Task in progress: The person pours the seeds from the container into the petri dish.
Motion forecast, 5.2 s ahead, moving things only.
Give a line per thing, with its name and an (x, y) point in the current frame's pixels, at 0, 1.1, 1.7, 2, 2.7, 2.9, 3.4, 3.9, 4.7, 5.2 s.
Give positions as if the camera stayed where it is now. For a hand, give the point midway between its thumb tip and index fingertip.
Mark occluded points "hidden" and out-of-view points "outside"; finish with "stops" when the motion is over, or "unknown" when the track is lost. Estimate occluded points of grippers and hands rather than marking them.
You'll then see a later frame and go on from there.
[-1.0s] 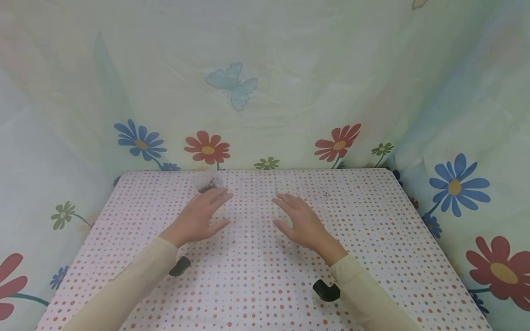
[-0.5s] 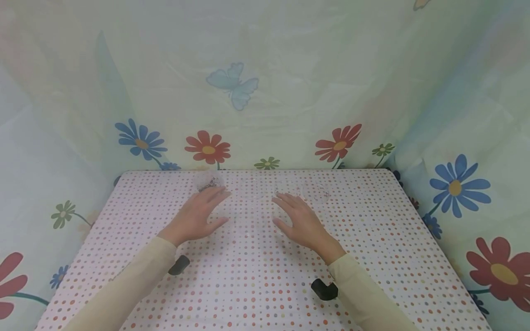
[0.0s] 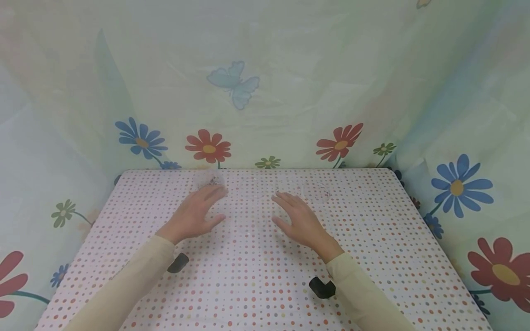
left hand: (237, 204) (230, 199) (226, 198) (225, 196) (219, 193) (219, 191) (215, 187) (213, 185) (215, 183) (217, 182)

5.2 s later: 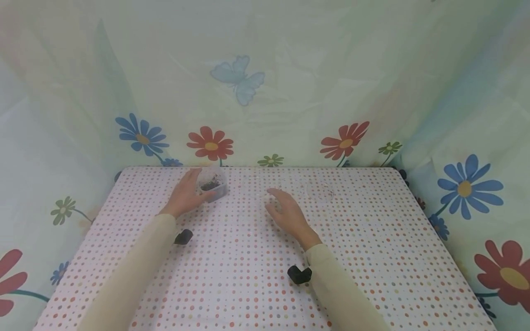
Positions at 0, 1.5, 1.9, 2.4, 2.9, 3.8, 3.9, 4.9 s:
right hand: (279, 197) (279, 190) (280, 186) stops

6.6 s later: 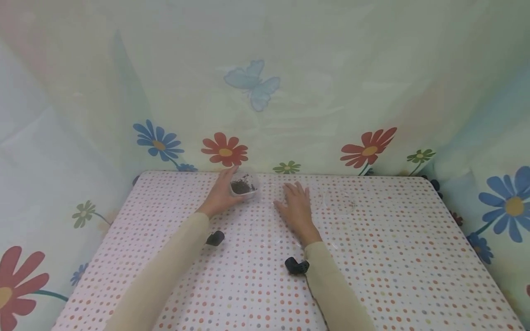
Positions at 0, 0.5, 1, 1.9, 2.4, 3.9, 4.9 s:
small clear plastic seed container: (243, 185) (246, 183) (246, 182) (248, 181) (249, 181) (255, 179) (256, 179)
left hand: (254, 182) (256, 181) (257, 180) (259, 178) (259, 179) (268, 176) (273, 176)

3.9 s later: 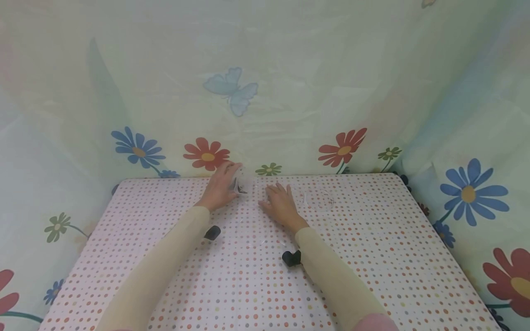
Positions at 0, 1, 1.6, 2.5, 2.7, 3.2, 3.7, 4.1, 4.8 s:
small clear plastic seed container: (238, 181) (240, 181) (241, 180) (244, 178) (245, 177) (246, 177) (245, 179) (246, 179) (252, 177)
left hand: (251, 178) (256, 178) (257, 178) (259, 178) (260, 178) (260, 178) (255, 177) (255, 176) (261, 174)

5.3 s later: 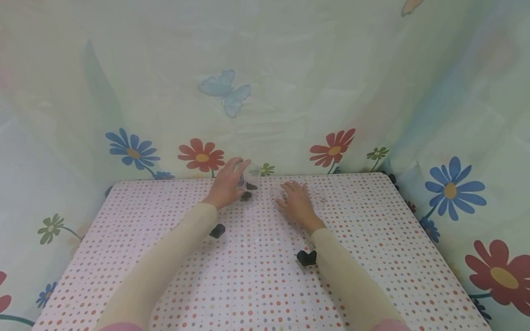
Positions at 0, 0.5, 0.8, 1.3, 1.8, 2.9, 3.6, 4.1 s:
small clear plastic seed container: (249, 177) (252, 177) (254, 177) (256, 178) (257, 179) (259, 179) stops
left hand: (259, 175) (262, 175) (263, 175) (266, 176) (266, 176) (269, 177) stops

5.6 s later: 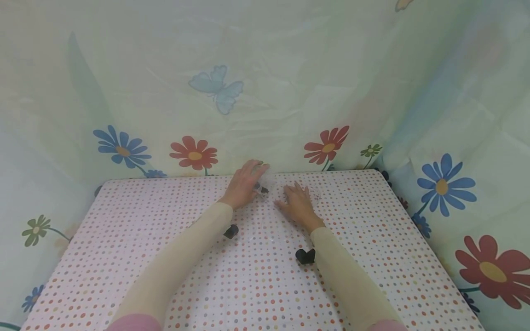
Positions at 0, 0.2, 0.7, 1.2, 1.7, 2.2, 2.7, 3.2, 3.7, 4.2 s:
left hand: (273, 177) (274, 178) (277, 178) (278, 177) (280, 177) (282, 177) (284, 179) (286, 180) stops

